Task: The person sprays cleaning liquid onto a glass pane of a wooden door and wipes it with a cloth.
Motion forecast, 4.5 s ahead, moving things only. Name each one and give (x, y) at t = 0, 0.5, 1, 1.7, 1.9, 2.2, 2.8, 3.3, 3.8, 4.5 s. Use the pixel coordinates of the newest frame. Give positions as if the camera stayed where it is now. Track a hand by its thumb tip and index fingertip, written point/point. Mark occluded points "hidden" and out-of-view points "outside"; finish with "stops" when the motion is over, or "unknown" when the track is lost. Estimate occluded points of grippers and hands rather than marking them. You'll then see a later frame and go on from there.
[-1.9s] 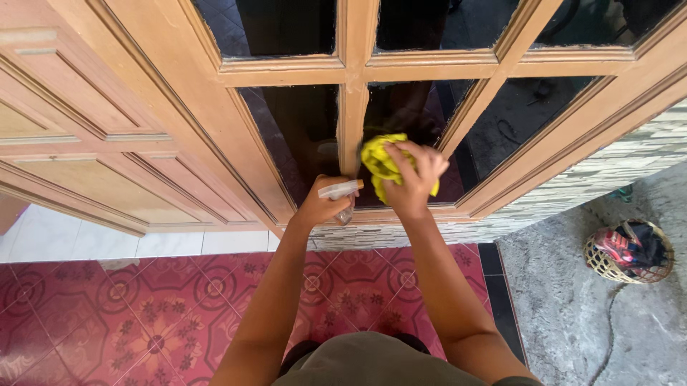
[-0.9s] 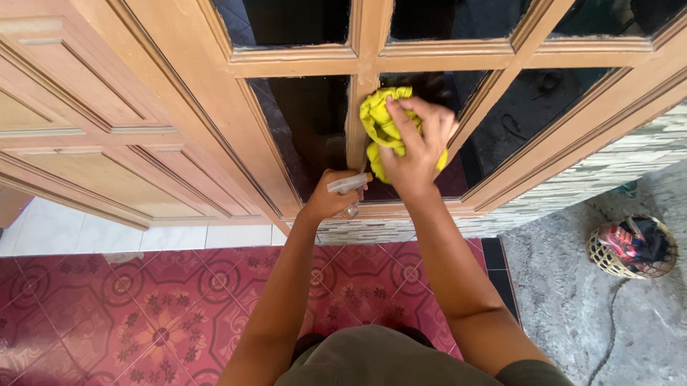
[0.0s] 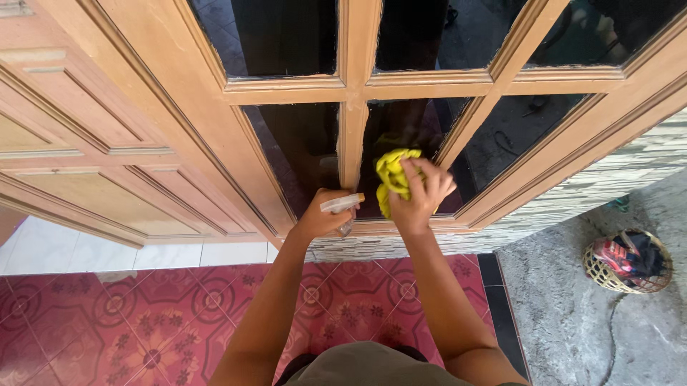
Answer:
yellow cloth: (398, 178) (419, 160) (414, 146) (388, 163) (405, 156) (387, 148) (387, 148) (380, 149) (386, 213) (378, 234)
left hand: (349, 212)/(360, 203) (350, 215)/(357, 211) (349, 215)/(357, 209) (347, 214)/(356, 207) (347, 214)/(355, 209) (346, 214)/(354, 209) (346, 213)/(353, 208) (346, 212)/(352, 210) stops
right hand: (392, 173)/(407, 160) (419, 150)/(431, 135) (417, 141)/(427, 119) (389, 159)/(391, 139) (403, 153)/(410, 128) (383, 146)/(387, 119) (385, 148)/(378, 116) (375, 144)/(374, 117) (386, 214)/(388, 195) (370, 240)/(359, 223)

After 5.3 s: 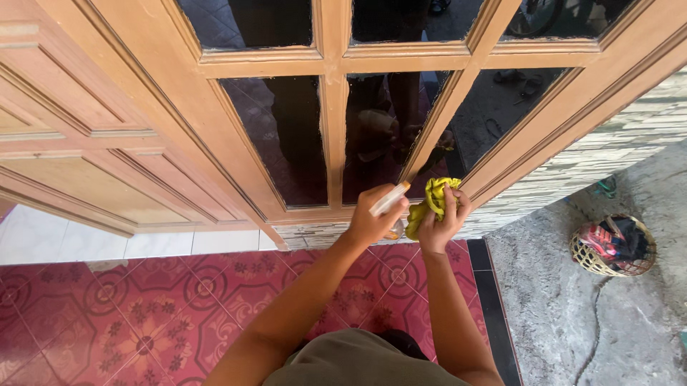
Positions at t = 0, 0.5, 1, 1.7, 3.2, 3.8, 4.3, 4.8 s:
yellow cloth: (433, 204) (453, 195) (445, 151) (441, 161) (488, 128) (483, 135) (485, 137) (468, 155)
clear spray bottle: (391, 206) (395, 200) (343, 183) (334, 188) (333, 193) stops
left hand: (406, 199)/(400, 202) (409, 193)/(404, 195) (359, 180)/(360, 178) (351, 184)/(354, 183) (347, 192)/(348, 185) (346, 193)/(348, 186) stops
right hand: (437, 201)/(444, 186) (462, 192)/(476, 177) (435, 153)/(455, 139) (433, 158)/(441, 148) (490, 125)/(515, 109) (485, 131)/(511, 116) (489, 134)/(518, 117) (472, 147)/(493, 135)

